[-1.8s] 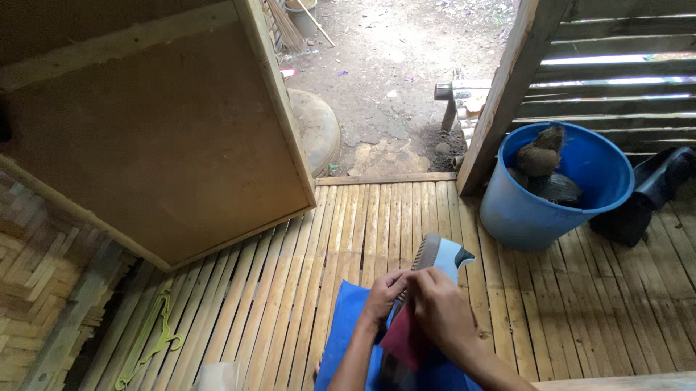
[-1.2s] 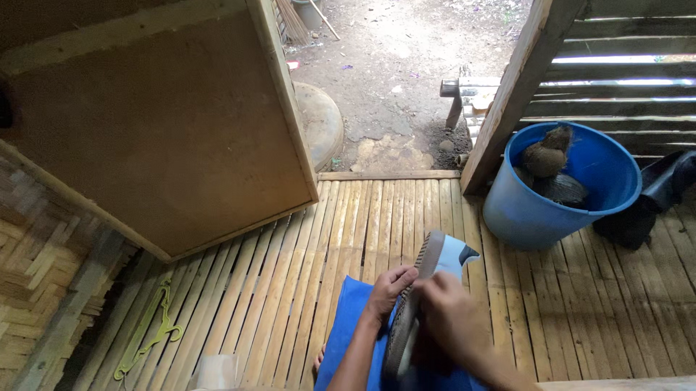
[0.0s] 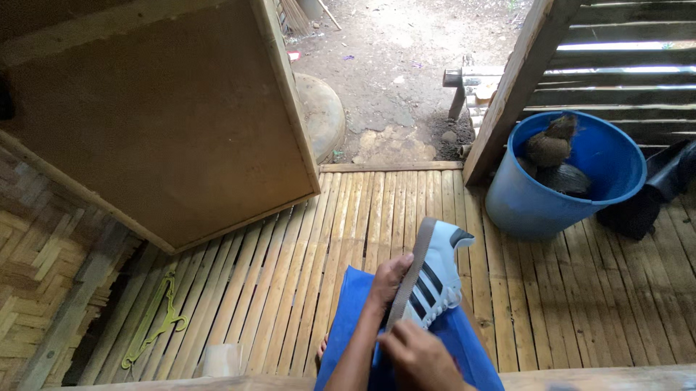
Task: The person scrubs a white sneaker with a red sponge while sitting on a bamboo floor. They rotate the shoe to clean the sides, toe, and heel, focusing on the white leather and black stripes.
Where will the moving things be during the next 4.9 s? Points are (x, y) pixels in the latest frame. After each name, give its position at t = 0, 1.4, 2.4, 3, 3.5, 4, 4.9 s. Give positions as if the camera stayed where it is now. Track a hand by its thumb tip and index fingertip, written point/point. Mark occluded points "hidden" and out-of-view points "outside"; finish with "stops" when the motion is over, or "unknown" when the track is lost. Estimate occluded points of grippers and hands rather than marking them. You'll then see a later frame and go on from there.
white sneaker with black stripes: (428, 287) (402, 264) (371, 282) (359, 281) (362, 268) (363, 266) (364, 261)
dark red scrubbing sponge: hidden (489, 244) (348, 260) hidden hidden (382, 282) hidden
left hand: (409, 256)/(417, 270) (373, 235)/(392, 231) (344, 249)/(322, 213) (346, 251)/(335, 211) (335, 246)/(349, 217) (347, 226)/(349, 211) (362, 226)/(347, 206)
right hand: (393, 345)/(382, 333) (471, 186)/(470, 171) (340, 221)/(338, 214) (348, 226)/(348, 213) (363, 240)/(364, 228) (371, 241)/(370, 230) (369, 249)/(371, 240)

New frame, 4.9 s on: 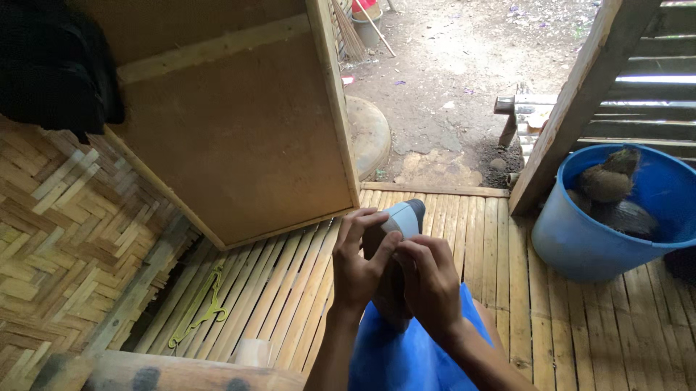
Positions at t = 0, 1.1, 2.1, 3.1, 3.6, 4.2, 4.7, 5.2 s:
white sneaker with black stripes: (396, 266) (405, 259) (403, 261) (410, 264) (404, 265) (405, 264) stops
left hand: (396, 234)/(384, 215) (396, 234)/(386, 215) (399, 238)/(389, 219) (411, 240)/(400, 220) (402, 234)/(392, 215) (398, 234)/(388, 215) stops
right hand: (401, 256)/(404, 247) (395, 293)/(398, 282) (410, 287)/(408, 279) (414, 295)/(413, 287) (410, 303)/(405, 292) (408, 317)/(402, 307) (407, 322)/(400, 312) (411, 325)/(403, 314)

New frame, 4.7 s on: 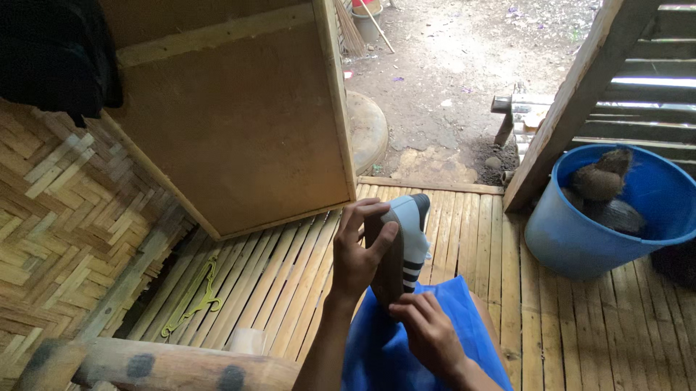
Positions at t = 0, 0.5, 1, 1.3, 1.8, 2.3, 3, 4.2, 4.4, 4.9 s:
dark red scrubbing sponge: hidden hidden hidden hidden hidden (409, 326) (402, 296) (403, 269) (396, 288) (401, 299)
left hand: (394, 226)/(385, 206) (393, 223)/(384, 204) (390, 210)/(383, 194) (387, 204)/(381, 189) (382, 207)/(378, 191) (389, 212)/(385, 196) (408, 215)/(403, 198) (392, 212)/(394, 198) (391, 211)/(394, 197) (392, 205)/(392, 192)
right hand: (402, 315)/(396, 305) (406, 318)/(398, 307) (407, 324)/(397, 313) (403, 321)/(395, 312) (396, 328)/(388, 320) (396, 292)/(391, 280) (407, 278)/(398, 267) (409, 237)/(407, 231) (396, 256)/(393, 249) (396, 259)/(393, 252)

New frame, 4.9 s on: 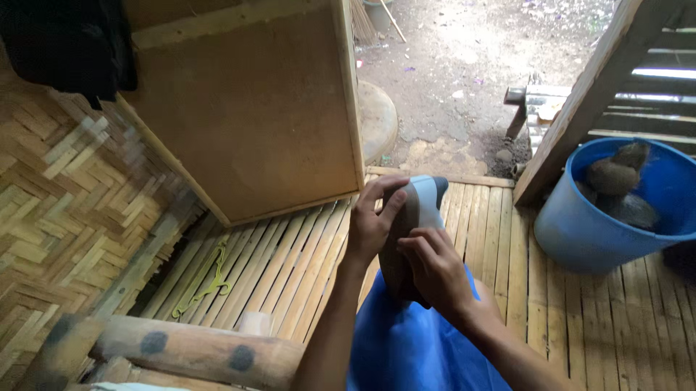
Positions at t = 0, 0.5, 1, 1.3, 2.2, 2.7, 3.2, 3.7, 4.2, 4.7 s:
white sneaker with black stripes: (407, 230) (409, 231) (414, 234) (415, 236) (417, 237) (420, 238) (420, 238) (416, 236) (405, 247) (406, 246)
dark red scrubbing sponge: (411, 285) (407, 283) (414, 302) (412, 294) (416, 301) hidden hidden hidden (437, 261) (441, 261)
left hand: (405, 191)/(406, 179) (402, 191)/(403, 178) (420, 204)/(409, 179) (423, 203)/(413, 179) (424, 202)/(414, 178) (424, 203)/(414, 178) (422, 202)/(413, 178) (419, 203)/(409, 177) (422, 212)/(396, 180) (422, 212)/(396, 179)
right hand: (407, 245)/(405, 238) (404, 256)/(401, 248) (407, 271)/(404, 259) (412, 271)/(408, 260) (414, 274)/(412, 265) (409, 283)/(409, 276) (413, 299)/(411, 284) (415, 293)/(409, 286) (420, 196)/(420, 193) (416, 199)/(416, 192)

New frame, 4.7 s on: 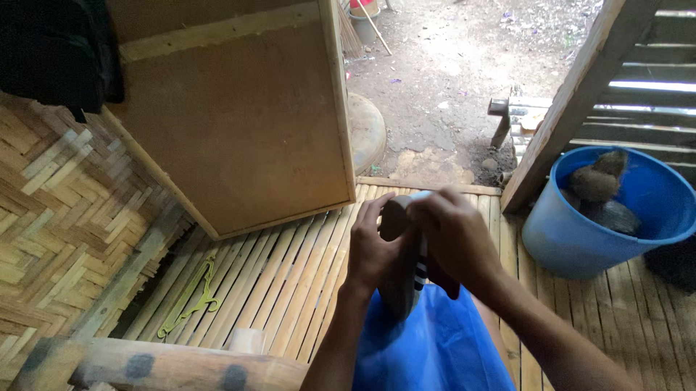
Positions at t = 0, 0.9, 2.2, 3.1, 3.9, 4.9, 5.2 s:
white sneaker with black stripes: (405, 261) (406, 265) (411, 271) (402, 263) (413, 272) (390, 266) (387, 268)
dark red scrubbing sponge: (442, 276) (442, 275) (451, 288) (463, 279) (444, 257) (425, 274) (428, 272)
left hand: (420, 226)/(393, 193) (426, 231)/(400, 196) (433, 238)/(411, 200) (388, 208)/(406, 209) (400, 218)/(409, 218) (366, 217)/(385, 220) (359, 218)/(376, 221)
right hand: (414, 213)/(414, 206) (416, 208)/(418, 205) (418, 217)/(419, 214) (430, 220)/(421, 222) (422, 211)/(417, 208) (417, 234)/(408, 233) (417, 234)/(409, 233)

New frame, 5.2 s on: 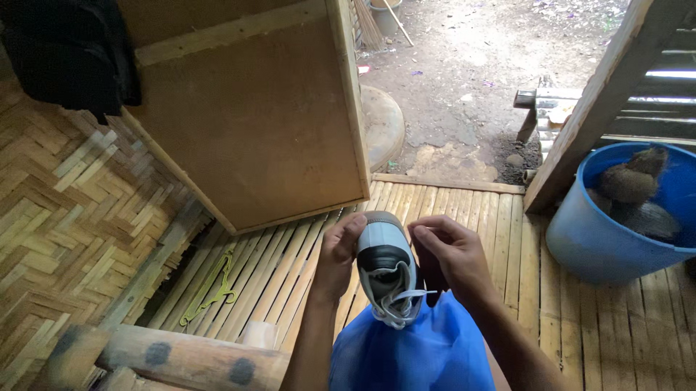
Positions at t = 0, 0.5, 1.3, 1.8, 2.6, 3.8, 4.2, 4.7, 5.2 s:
white sneaker with black stripes: (387, 268) (385, 269) (373, 264) (356, 257) (405, 242) (410, 274) stops
dark red scrubbing sponge: (431, 274) (431, 283) (432, 327) (448, 319) (506, 266) (484, 268) (467, 236) (454, 260) hidden
left hand: (358, 217)/(378, 220) (352, 219)/(374, 219) (330, 219)/(348, 218) (274, 236)/(289, 224) (320, 256)/(347, 252) (400, 239)/(394, 203) (406, 255)/(407, 213) (404, 258)/(406, 214) (397, 255)/(402, 213)
right hand: (420, 234)/(412, 232) (419, 243)/(413, 243) (419, 281)/(416, 285) (432, 267)/(424, 268) (485, 197)/(474, 198) (417, 227)/(401, 199) (427, 209)/(425, 202) (416, 223)/(414, 217) (427, 215)/(427, 211)

